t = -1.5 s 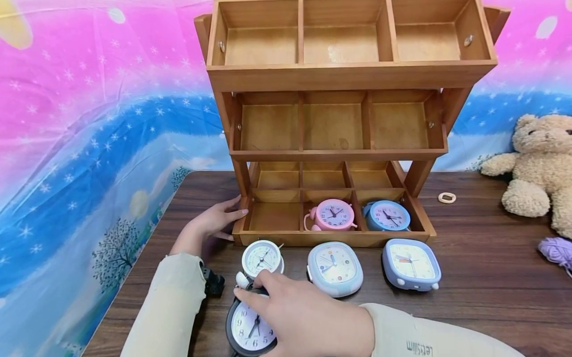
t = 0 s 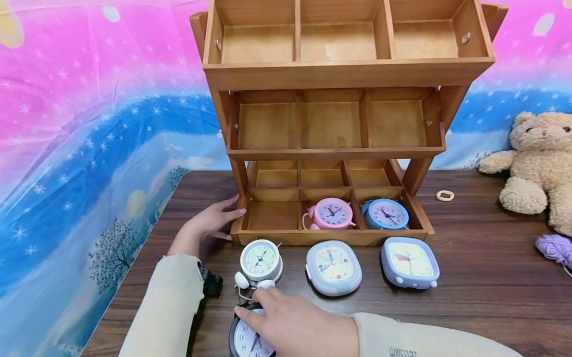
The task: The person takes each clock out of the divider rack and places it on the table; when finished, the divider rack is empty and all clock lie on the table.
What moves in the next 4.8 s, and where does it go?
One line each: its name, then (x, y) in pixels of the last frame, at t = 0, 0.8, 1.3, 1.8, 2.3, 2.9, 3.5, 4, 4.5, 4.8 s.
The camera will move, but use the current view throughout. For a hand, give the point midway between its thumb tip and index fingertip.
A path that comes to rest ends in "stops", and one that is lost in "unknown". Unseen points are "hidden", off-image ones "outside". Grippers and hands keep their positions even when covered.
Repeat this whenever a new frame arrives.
right hand: (244, 328) (240, 336) (236, 309) (268, 233) (295, 206) (309, 204) (308, 211) (309, 211) (309, 202) (309, 198)

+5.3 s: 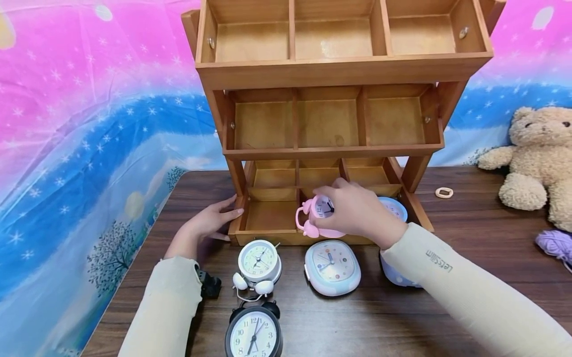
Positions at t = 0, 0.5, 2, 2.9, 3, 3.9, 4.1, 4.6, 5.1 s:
pink twin-bell alarm clock: (326, 215) (329, 242) (333, 329) (335, 327) (335, 327) (337, 326) stops
right hand: (306, 206) (308, 234) (306, 322) (306, 319) (306, 319) (304, 311) (307, 287) (331, 227) (353, 206)

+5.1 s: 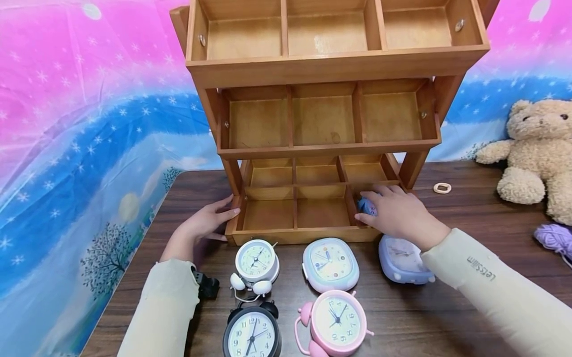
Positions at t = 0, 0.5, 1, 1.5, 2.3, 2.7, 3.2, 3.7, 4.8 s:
blue twin-bell alarm clock: (381, 209) (382, 209) (382, 208) (382, 209) (381, 204) (382, 202) (382, 201) (391, 216) (406, 277)
right hand: (351, 204) (364, 202) (369, 207) (369, 208) (367, 202) (367, 198) (369, 196) (368, 208) (382, 272)

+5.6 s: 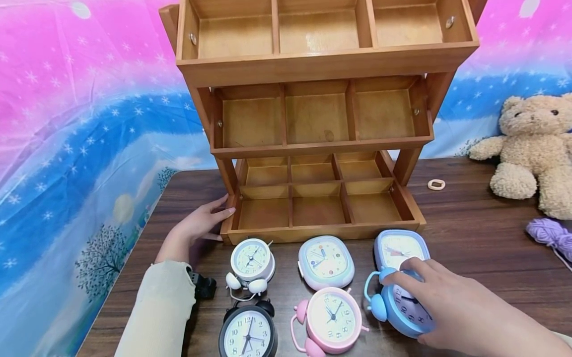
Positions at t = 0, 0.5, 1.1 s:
blue twin-bell alarm clock: (408, 303) (410, 316) (415, 311)
right hand: (386, 308) (384, 326) (393, 316)

